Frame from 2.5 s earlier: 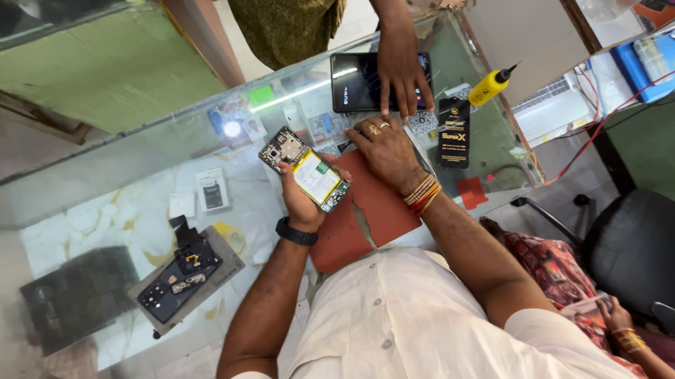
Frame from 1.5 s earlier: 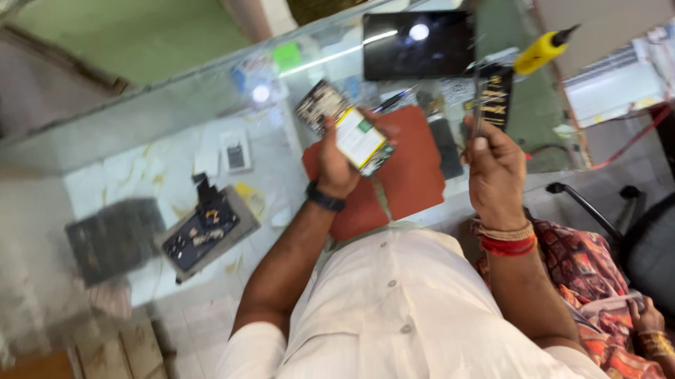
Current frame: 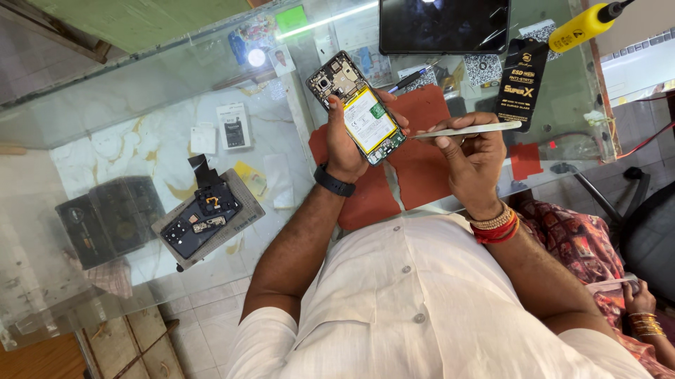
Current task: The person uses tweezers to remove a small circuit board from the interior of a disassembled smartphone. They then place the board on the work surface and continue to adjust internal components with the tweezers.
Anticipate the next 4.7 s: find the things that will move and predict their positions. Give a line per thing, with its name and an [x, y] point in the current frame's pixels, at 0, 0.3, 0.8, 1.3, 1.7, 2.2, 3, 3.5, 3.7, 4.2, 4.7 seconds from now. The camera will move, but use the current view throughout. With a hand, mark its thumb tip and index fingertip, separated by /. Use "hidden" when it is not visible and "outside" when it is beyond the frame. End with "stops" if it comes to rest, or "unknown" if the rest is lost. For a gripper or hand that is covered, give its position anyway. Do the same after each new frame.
metal tweezers: [466, 131] [460, 128] [457, 125] [457, 132] [453, 130] [457, 132] [438, 179] [429, 188] [423, 188] stops
right hand: [440, 137]/[457, 124] [434, 136]/[450, 123] [432, 137]/[445, 124] [432, 139]/[444, 127] [428, 141]/[438, 129] [431, 143]/[444, 130] [415, 167]/[435, 165] [404, 174]/[419, 175] [399, 176]/[413, 176] [394, 177]/[408, 175] [392, 176]/[402, 176]

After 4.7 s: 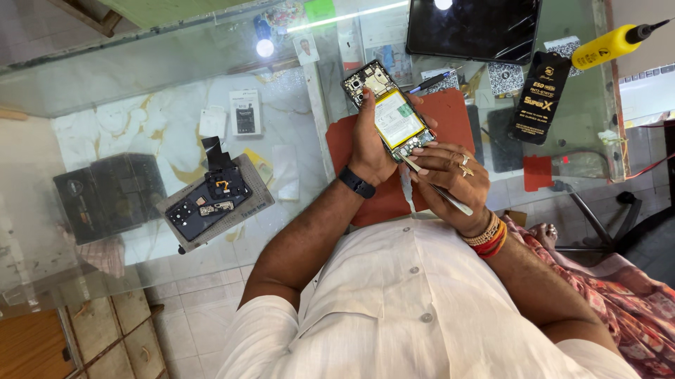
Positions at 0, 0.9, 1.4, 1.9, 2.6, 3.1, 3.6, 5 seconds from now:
metal tweezers: [438, 186] [434, 189] [433, 191] [429, 194] [429, 193] [437, 191] [446, 196] [485, 162]
left hand: [359, 90]/[412, 99] [369, 89]/[423, 108] [371, 88]/[423, 106] [375, 87]/[425, 110] [377, 88]/[422, 108] [373, 87]/[423, 106] [369, 88]/[425, 105] [376, 104]/[412, 89]
right hand: [411, 173]/[423, 173] [409, 179]/[419, 176] [407, 178]/[421, 179] [406, 184]/[413, 180] [405, 178]/[420, 181] [413, 176]/[431, 180] [423, 177]/[441, 184] [465, 141]/[460, 140]

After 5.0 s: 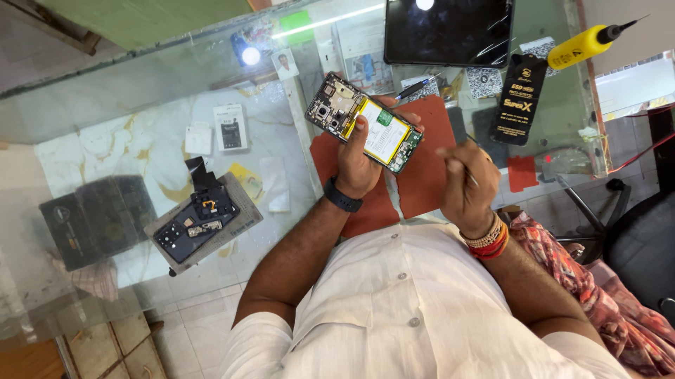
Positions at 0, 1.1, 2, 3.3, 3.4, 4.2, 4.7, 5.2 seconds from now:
disassembled smartphone with exposed battery: [364, 123] [379, 124] [363, 116] [348, 113] [348, 112] [355, 115] [358, 114] [372, 117]
metal tweezers: [468, 172] [441, 111] [470, 111] [449, 147] [450, 147] [477, 137] [482, 139] [472, 121]
left hand: [357, 118]/[393, 101] [409, 153]/[413, 112] [396, 130]/[388, 98] [384, 118]/[370, 89] [384, 120]/[371, 90] [391, 128]/[380, 96] [392, 128]/[383, 96] [405, 140]/[398, 106]
right hand: [447, 152]/[442, 150] [416, 149]/[426, 133] [460, 125]/[451, 111] [429, 150]/[448, 139] [430, 149]/[450, 136] [455, 136]/[473, 131] [459, 136]/[475, 129] [459, 122]/[468, 108]

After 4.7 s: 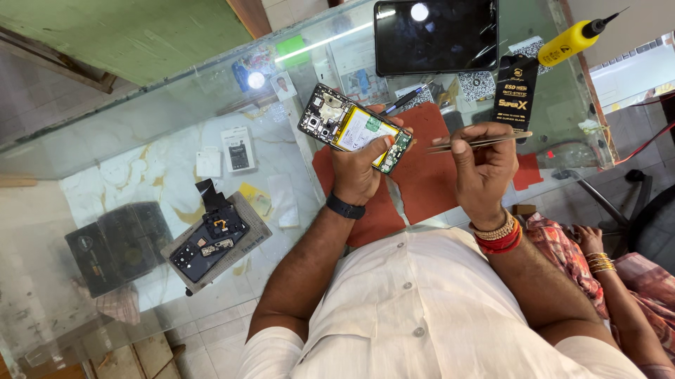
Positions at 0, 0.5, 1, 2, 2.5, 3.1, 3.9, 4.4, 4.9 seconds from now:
disassembled smartphone with exposed battery: [355, 128] [370, 130] [372, 129] [374, 130] [378, 133] [379, 132] [380, 133] [379, 134] [371, 131]
metal tweezers: [480, 142] [469, 125] [460, 122] [455, 127] [449, 131] [450, 133] [452, 134] [451, 135] [469, 132]
left hand: [390, 138]/[379, 109] [403, 149]/[394, 117] [406, 152]/[401, 119] [405, 154]/[403, 121] [406, 158]/[406, 126] [408, 159]/[408, 126] [409, 159]/[409, 127] [407, 160]/[408, 128] [401, 154]/[401, 122]
right hand: [457, 141]/[472, 133] [455, 127]/[463, 114] [442, 124]/[456, 112] [436, 127]/[450, 124] [440, 127]/[447, 126] [443, 125]/[449, 126] [445, 127]/[450, 127] [444, 127]/[449, 127] [458, 125]/[467, 125]

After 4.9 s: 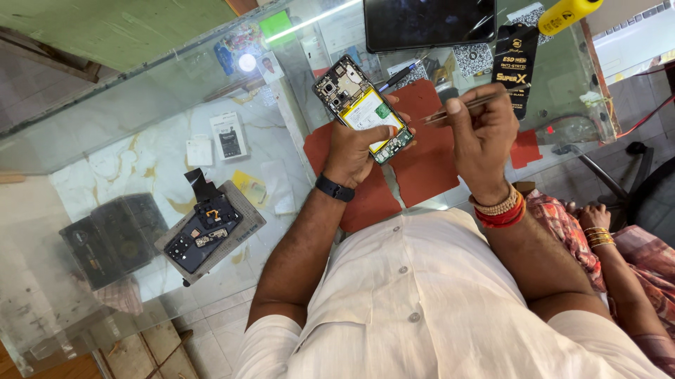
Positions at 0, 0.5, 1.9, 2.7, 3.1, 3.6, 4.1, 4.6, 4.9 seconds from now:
disassembled smartphone with exposed battery: [363, 109] [357, 107] [346, 114] [344, 119] [344, 119] [345, 117] [345, 115] [342, 115] [338, 113]
metal tweezers: [464, 106] [481, 109] [414, 165] [403, 165] [403, 167] [405, 166] [435, 159] [439, 156] [440, 154]
left hand: [395, 132]/[393, 99] [391, 128]/[385, 93] [382, 118]/[368, 94] [376, 116]/[362, 96] [375, 118]/[362, 97] [375, 115]/[363, 95] [375, 117]/[365, 93] [375, 118]/[364, 93] [375, 116]/[360, 90]
right hand: [452, 100]/[461, 100] [464, 106]/[471, 104] [397, 147]/[406, 148] [390, 154]/[396, 146] [388, 154]/[396, 147] [387, 152]/[397, 147] [406, 147]/[427, 141] [411, 146]/[432, 140] [414, 142]/[432, 139]

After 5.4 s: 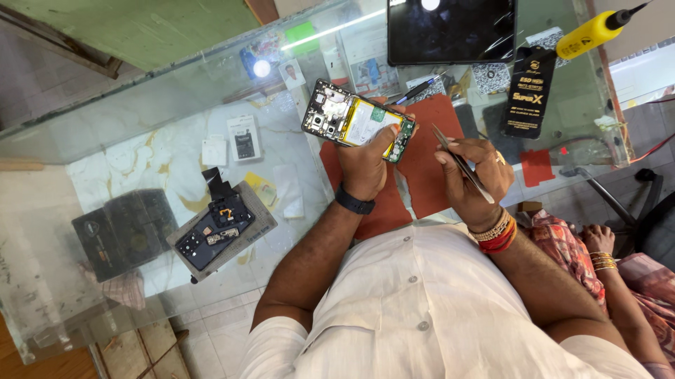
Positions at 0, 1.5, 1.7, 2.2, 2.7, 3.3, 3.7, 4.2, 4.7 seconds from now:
disassembled smartphone with exposed battery: [359, 120] [373, 121] [373, 120] [374, 119] [370, 122] [360, 123] [373, 120] stops
metal tweezers: [463, 164] [466, 108] [463, 110] [459, 112] [474, 103] [472, 112] [455, 114] stops
left hand: [395, 127]/[381, 101] [407, 141]/[401, 109] [408, 141]/[401, 109] [405, 141]/[399, 108] [390, 133]/[391, 106] [377, 129]/[380, 107] [402, 143]/[398, 113] [404, 143]/[399, 113] [407, 146]/[405, 115]
right hand: [438, 149]/[456, 146] [451, 114]/[461, 91] [449, 116]/[462, 97] [446, 113]/[456, 102] [461, 104]/[475, 94] [458, 112]/[477, 103] [443, 115]/[453, 100] [443, 118]/[454, 101] [441, 122]/[454, 111]

